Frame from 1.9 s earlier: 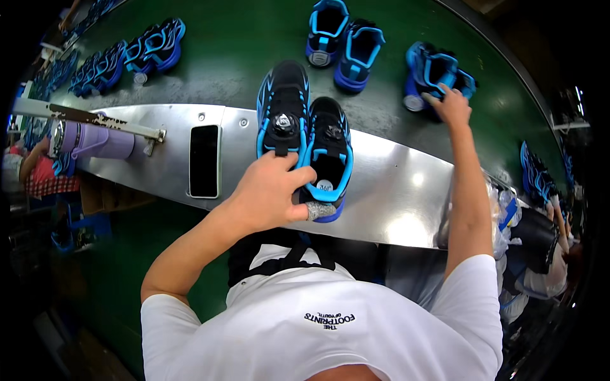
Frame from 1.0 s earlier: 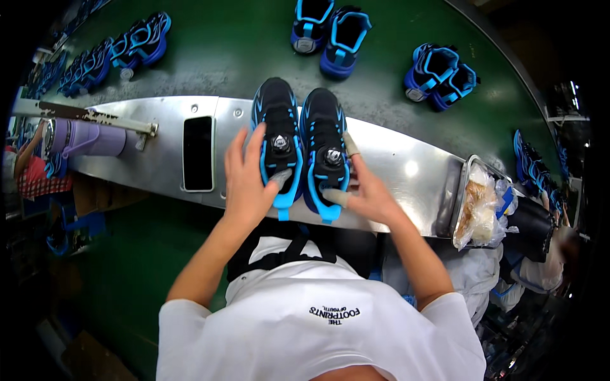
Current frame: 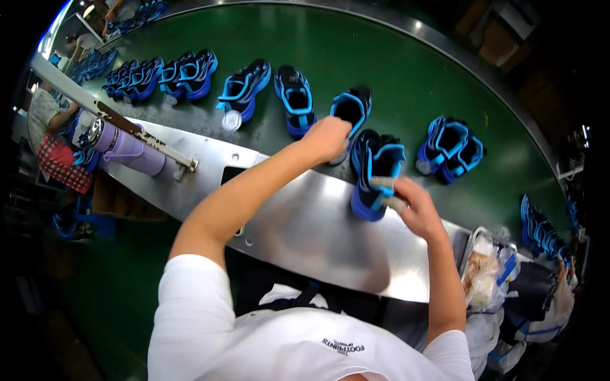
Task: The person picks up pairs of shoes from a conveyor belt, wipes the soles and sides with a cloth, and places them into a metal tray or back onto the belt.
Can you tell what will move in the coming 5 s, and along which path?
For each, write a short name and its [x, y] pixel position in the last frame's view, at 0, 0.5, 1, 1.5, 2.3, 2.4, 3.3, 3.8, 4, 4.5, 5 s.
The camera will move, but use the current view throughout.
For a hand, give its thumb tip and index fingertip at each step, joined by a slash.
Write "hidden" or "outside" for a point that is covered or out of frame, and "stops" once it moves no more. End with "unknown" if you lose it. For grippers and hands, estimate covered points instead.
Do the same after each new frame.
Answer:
black and blue sneaker: [349, 114] [329, 223] [331, 241] [334, 233] [330, 240] [329, 239] [328, 234] stops
black and blue sneaker: [376, 173] [369, 248] [363, 254] [365, 257] stops
left hand: [340, 146]/[345, 137] [305, 279]/[316, 267] [327, 233]/[340, 225] [328, 250]/[339, 246] [331, 250]/[345, 227] [329, 243]/[344, 234] [319, 248]/[344, 237] [331, 254]/[348, 241] [340, 287]/[347, 287] [349, 278]/[358, 273] [351, 280]/[361, 275]
right hand: [385, 203]/[376, 183] [358, 310]/[351, 292] [377, 257]/[377, 235] [367, 273]/[365, 247] [342, 283]/[359, 250] [357, 274]/[361, 248] [362, 270]/[362, 251] [361, 274]/[364, 256] [359, 272]/[364, 254] [362, 274]/[361, 253] [360, 269]/[362, 247]

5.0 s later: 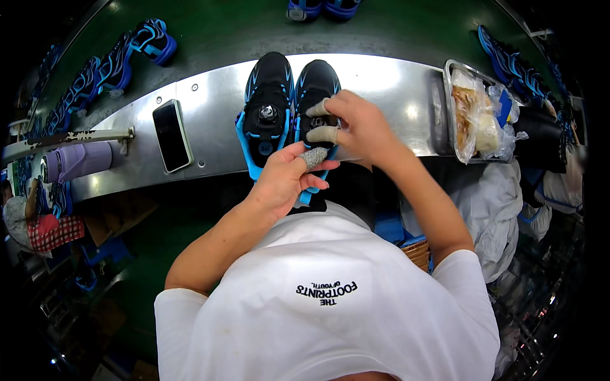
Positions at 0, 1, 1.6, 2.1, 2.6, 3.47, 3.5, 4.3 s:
black and blue sneaker: [266, 112] [266, 112] [268, 115] [268, 119] [266, 118] [263, 119] [264, 119] [249, 88]
black and blue sneaker: [315, 124] [317, 124] [315, 129] [315, 129] [315, 129] [315, 129] [315, 129] [309, 104]
left hand: [316, 153]/[327, 145] [315, 151]/[325, 146] [269, 117]/[268, 94] [269, 125]/[281, 90] [267, 130]/[276, 101] [276, 128]/[273, 101] [276, 129]/[273, 102] [300, 174]/[293, 154]
right hand: [320, 137]/[311, 112] [319, 135]/[321, 118] [296, 99]/[292, 73] [265, 75]/[259, 54] [263, 72]/[256, 55] [264, 69]/[255, 55] [264, 69]/[255, 56] [298, 47]/[299, 46]

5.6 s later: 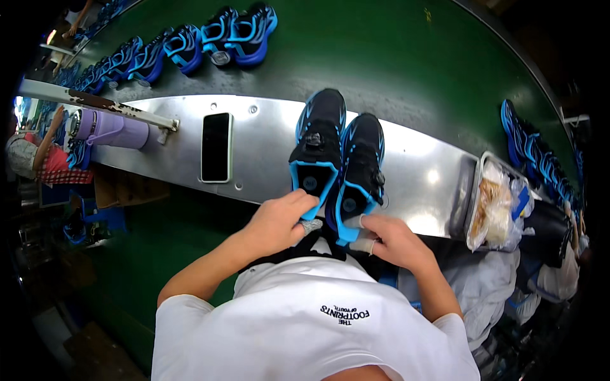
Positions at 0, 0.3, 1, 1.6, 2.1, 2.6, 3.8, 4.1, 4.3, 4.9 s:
black and blue sneaker: [317, 148] [320, 163] stops
black and blue sneaker: [359, 173] [361, 192] [363, 186] [365, 186] [361, 185] [362, 191] [364, 197] stops
left hand: [306, 224]/[316, 206] [313, 160]/[310, 128] [310, 169]/[328, 153] [323, 171]/[334, 166] [325, 168]/[338, 158] [310, 171]/[334, 147] [321, 170]/[337, 157] [322, 168]/[336, 153] [320, 171]/[339, 155] [315, 169]/[336, 154]
right hand: [361, 242]/[360, 231] [368, 196]/[368, 157] [368, 195]/[359, 167] [363, 199]/[355, 175] [350, 197]/[348, 183] [376, 203]/[361, 186] [362, 207]/[354, 193] [363, 209]/[356, 195] [363, 207]/[360, 188] [362, 199]/[361, 183]

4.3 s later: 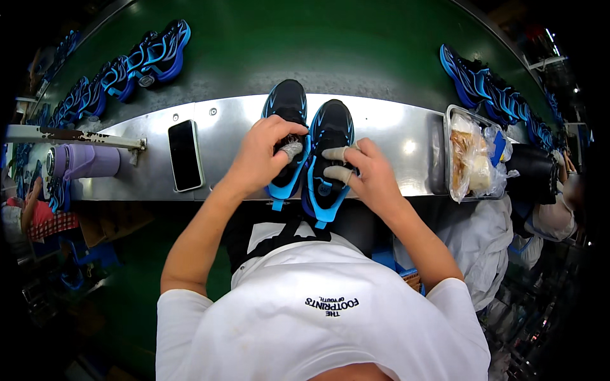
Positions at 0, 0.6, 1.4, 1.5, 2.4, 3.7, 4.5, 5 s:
left hand: [287, 152]/[301, 132] [280, 151]/[299, 132] [285, 145]/[297, 131] [281, 143]/[293, 128] [277, 145]/[289, 126] [329, 183]/[341, 185] [325, 184]/[340, 185] [334, 168]/[343, 149]
right hand: [337, 178]/[330, 160] [334, 170]/[329, 155] [332, 183]/[329, 161] [331, 175]/[332, 153] [332, 181]/[328, 157] [337, 172]/[330, 153] [336, 169]/[331, 152] [327, 187]/[333, 147]

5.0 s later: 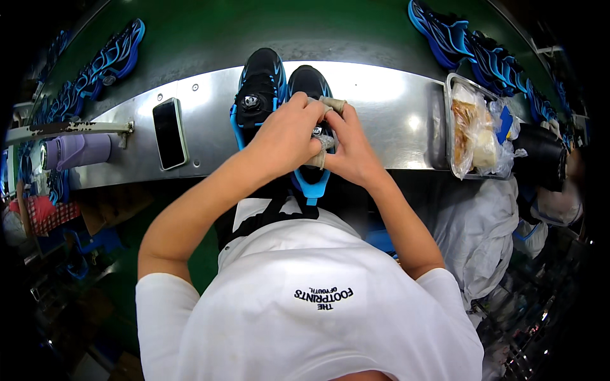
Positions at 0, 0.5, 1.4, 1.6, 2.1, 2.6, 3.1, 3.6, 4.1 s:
left hand: [311, 136]/[320, 114] [309, 147]/[313, 128] [299, 158]/[313, 157] [300, 159]/[314, 158] [255, 110]/[253, 88] [257, 122]/[264, 97] [256, 123]/[265, 95] [255, 124]/[266, 100] [272, 199]/[297, 174]
right hand: [305, 157]/[312, 114] [307, 154]/[311, 116] [309, 151]/[306, 126] [314, 151]/[306, 127] [303, 100]/[300, 84] [269, 72]/[266, 61] [271, 70]/[267, 61] [278, 78]/[272, 72] [310, 154]/[298, 133]

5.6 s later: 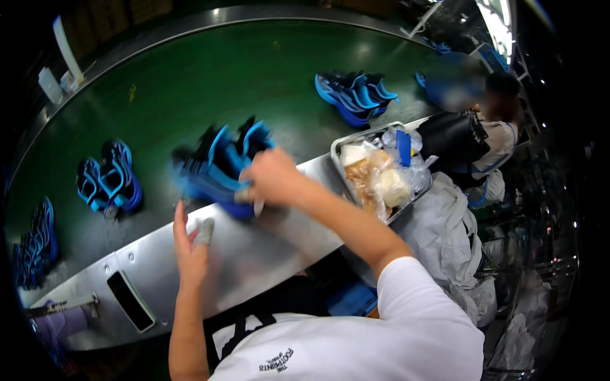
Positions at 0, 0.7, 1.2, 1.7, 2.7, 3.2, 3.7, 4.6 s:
black and blue sneaker: [212, 179] [191, 271] [191, 264] [191, 265] [194, 263] [197, 263] [193, 269] [192, 269]
black and blue sneaker: [248, 150] [215, 277] [218, 281] [222, 284] [226, 297] [230, 292] [236, 287] [231, 291]
left hand: [205, 224]/[180, 202] [190, 265]/[193, 246] [200, 272]/[207, 265] [197, 274]/[201, 254] [203, 262]/[202, 251] [199, 265]/[199, 244] [202, 266]/[199, 247] [256, 289]/[270, 281]
right hand: [240, 198]/[247, 182] [230, 247]/[217, 229] [257, 271]/[237, 267] [247, 275]/[232, 269] [248, 281]/[238, 272] [258, 276]/[243, 263] [258, 272]/[244, 254] [256, 279]/[240, 266]

